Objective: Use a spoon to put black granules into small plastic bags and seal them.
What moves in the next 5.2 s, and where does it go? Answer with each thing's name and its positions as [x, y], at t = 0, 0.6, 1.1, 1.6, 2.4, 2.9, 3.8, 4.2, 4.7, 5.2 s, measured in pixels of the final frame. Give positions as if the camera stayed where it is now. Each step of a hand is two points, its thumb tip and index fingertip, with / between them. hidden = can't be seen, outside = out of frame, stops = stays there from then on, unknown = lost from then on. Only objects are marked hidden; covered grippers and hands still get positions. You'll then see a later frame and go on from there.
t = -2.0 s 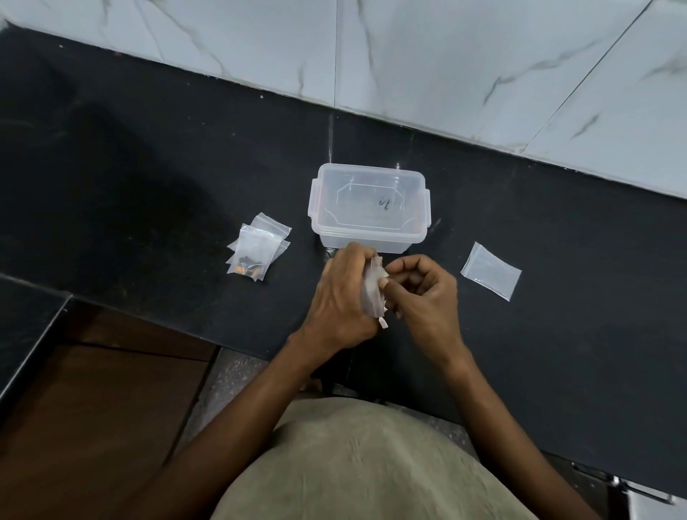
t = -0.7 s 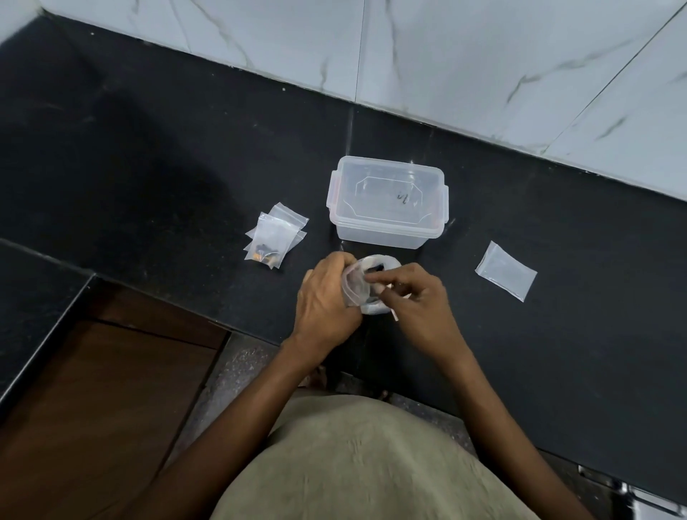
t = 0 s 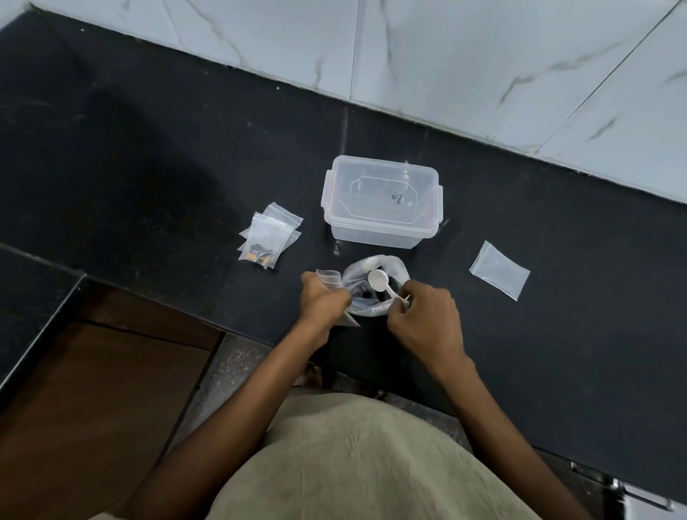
small white plastic spoon: [386, 287] [384, 289] [378, 299] [387, 285] [382, 292] [385, 287] [385, 293] [385, 294] [380, 293] [377, 295]
small clear zip bag: [334, 292] [332, 284] [336, 281] [347, 275] [342, 274] [343, 279] [338, 286] [343, 284] [331, 282] [336, 279]
left hand: [346, 297]/[328, 279] [345, 297]/[337, 269] [359, 284]/[350, 262] [360, 282]/[356, 263] [352, 283]/[341, 268] [367, 277]/[353, 270] [354, 298]/[355, 279] [363, 299]/[368, 271] [357, 298]/[369, 273] [348, 295]/[348, 275]
right hand: [399, 302]/[400, 308] [393, 299]/[396, 309] [387, 309]/[394, 320] [394, 306]/[401, 310] [391, 306]/[407, 316] [395, 301]/[407, 312] [389, 300]/[395, 313] stops

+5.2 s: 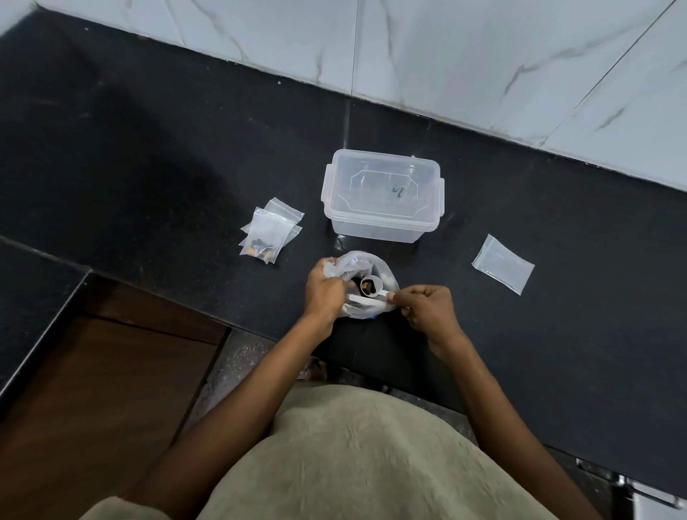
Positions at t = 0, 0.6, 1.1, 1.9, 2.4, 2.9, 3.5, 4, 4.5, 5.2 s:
small white plastic spoon: [378, 289] [382, 276] [361, 268] [350, 257] [375, 248] [381, 284] [380, 284] [382, 283] [382, 283] [388, 279]
small clear zip bag: [337, 273] [343, 275] [347, 279] [340, 260] [338, 259] [329, 275] [338, 281] [349, 278] stops
left hand: [349, 289]/[349, 270] [356, 282]/[342, 260] [359, 280]/[345, 256] [370, 256]/[332, 236] [362, 252]/[331, 233] [348, 275]/[325, 257] [360, 270]/[328, 268] [359, 285]/[337, 268] [360, 292]/[346, 268] [356, 286]/[346, 268]
right hand: [388, 297]/[392, 306] [396, 282]/[397, 290] [377, 274]/[376, 279] [365, 272]/[369, 271] [394, 262]/[392, 269] [393, 294]/[395, 303] [388, 301]/[396, 309] [386, 303]/[398, 314] [390, 293]/[392, 304] [399, 288]/[402, 296]

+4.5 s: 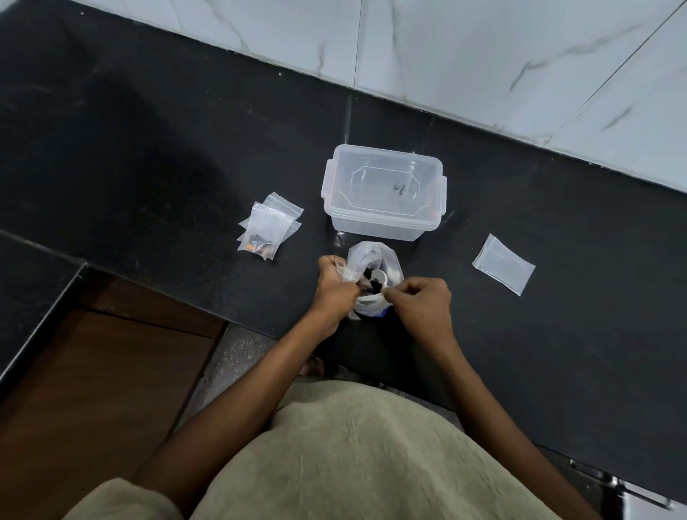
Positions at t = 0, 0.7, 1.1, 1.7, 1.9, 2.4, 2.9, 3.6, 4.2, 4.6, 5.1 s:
small white plastic spoon: [382, 284] [388, 280] [383, 283] [350, 288] [343, 284] [328, 272] [376, 270] [370, 288] stops
small clear zip bag: [347, 277] [350, 275] [345, 277] [349, 279] [345, 274] [344, 262] [331, 254] [347, 257] [370, 255] [367, 260] [371, 254]
left hand: [359, 290]/[345, 266] [355, 284]/[346, 266] [368, 283]/[336, 262] [376, 281]/[347, 258] [375, 274]/[344, 255] [371, 262]/[340, 243] [344, 265]/[337, 235] [353, 243]/[353, 219] [364, 242]/[373, 232] [365, 249]/[357, 230] [359, 252]/[355, 245]
right hand: [389, 292]/[391, 303] [398, 287]/[401, 295] [397, 287]/[398, 295] [373, 283]/[373, 294] [370, 282]/[374, 292] [372, 273]/[372, 269] [402, 269]/[400, 285] [411, 261]/[408, 252] [380, 260]/[385, 257] [385, 258]/[391, 253] [379, 254]/[385, 254]

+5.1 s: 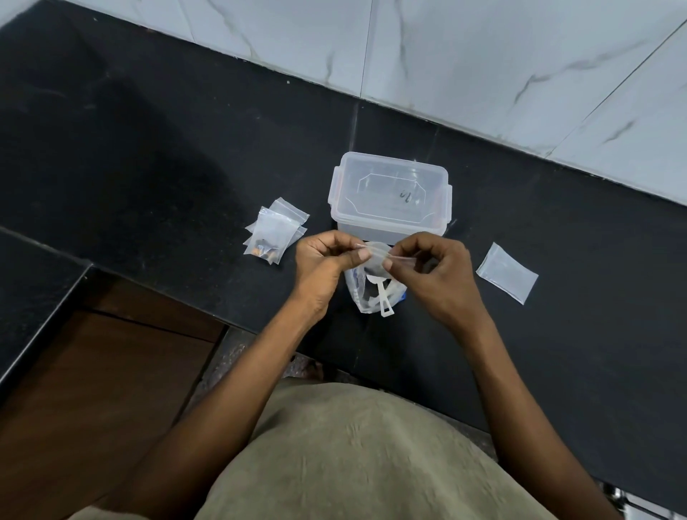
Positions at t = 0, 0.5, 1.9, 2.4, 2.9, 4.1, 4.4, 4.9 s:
small clear zip bag: [378, 261] [376, 274] [353, 283] [338, 276] [320, 256] [263, 253] [266, 252] [269, 258]
left hand: [366, 258]/[363, 251] [371, 269]/[371, 260] [345, 269]/[350, 259] [322, 261]/[325, 246] [304, 234]/[308, 224] [245, 236]/[248, 232] [244, 254]/[254, 241] [278, 268]/[285, 257]
right hand: [386, 261]/[392, 260] [385, 264]/[391, 266] [362, 278]/[368, 281] [367, 288]/[370, 291] [349, 274]/[359, 262] [291, 246]/[287, 249] [291, 234]/[282, 230] [312, 253]/[305, 235]

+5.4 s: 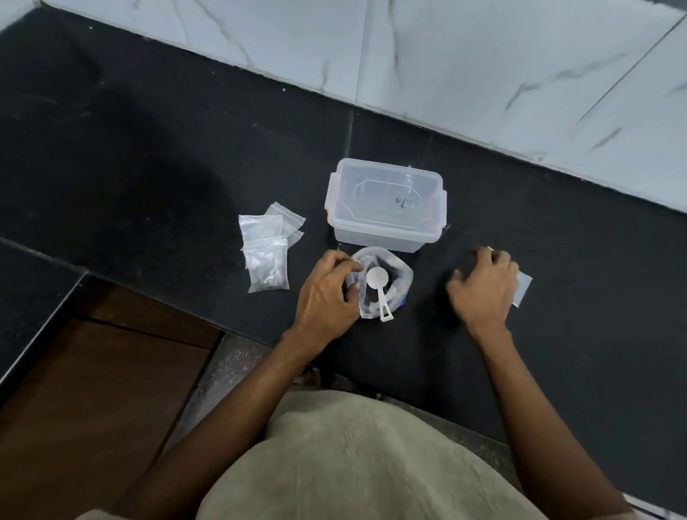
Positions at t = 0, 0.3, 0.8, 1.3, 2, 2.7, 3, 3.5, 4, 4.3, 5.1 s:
small white plastic spoon: [380, 289] [380, 289] [380, 289] [380, 289] [380, 289] [380, 289] [380, 289] [380, 289] [380, 289] [383, 287] [398, 290]
small clear zip bag: [507, 279] [491, 278] [446, 273] [380, 278] [374, 281] [377, 275] [382, 273] [372, 292] [323, 272] [318, 280] [310, 282]
left hand: [354, 288]/[359, 269] [355, 290]/[361, 274] [353, 279]/[360, 262] [378, 277]/[381, 280] [370, 291]/[369, 287] [366, 267]/[359, 282] [377, 281]/[372, 292] [358, 294]/[347, 302] [315, 292]/[311, 280] [319, 291]/[320, 269] [347, 286]/[351, 286]
right hand: [460, 274]/[475, 257] [472, 291]/[469, 286] [460, 269]/[464, 258] [407, 264]/[417, 259] [373, 288]/[382, 267] [382, 286]/[393, 274] [371, 298]/[390, 286] [385, 299]/[384, 286] [376, 290]/[393, 286] [379, 301]/[393, 293] [407, 305]/[402, 307]

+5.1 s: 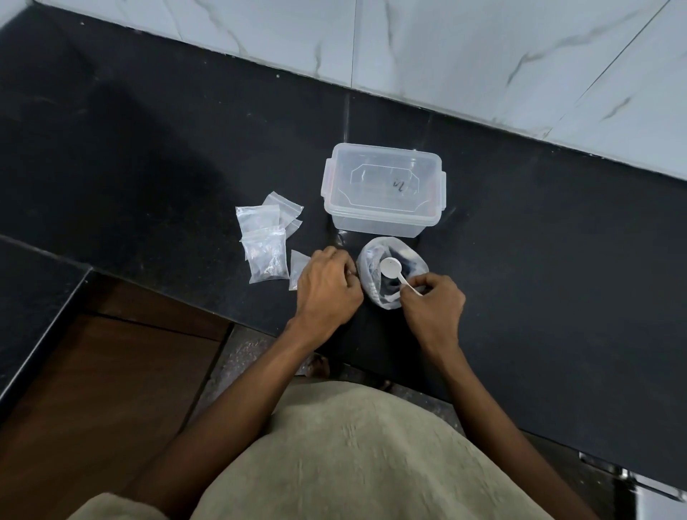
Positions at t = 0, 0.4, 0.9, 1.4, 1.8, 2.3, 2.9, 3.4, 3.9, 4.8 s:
small white plastic spoon: [398, 276] [401, 277] [405, 288] [414, 276] [401, 284] [411, 283] [408, 265] [415, 273] [414, 273] [417, 287]
open plastic bag of black granules: [391, 272] [391, 272] [411, 274] [406, 257] [402, 256] [409, 248] [411, 249] [418, 250] [414, 252] [429, 269]
left hand: [345, 273]/[350, 273] [374, 270]/[363, 258] [393, 274]/[381, 262] [379, 271]/[385, 246] [382, 243]/[374, 257] [387, 253]/[401, 255] [383, 257]/[395, 244] [405, 261]/[403, 231] [402, 280]/[377, 275] [381, 294]/[395, 274]
right hand: [407, 290]/[401, 292] [410, 284]/[407, 288] [415, 299]/[419, 307] [418, 293]/[427, 301] [405, 304]/[411, 308] [409, 293]/[414, 296] [413, 280]/[416, 288] [420, 289]/[423, 294] [410, 281]/[420, 297] [418, 299]/[424, 309]

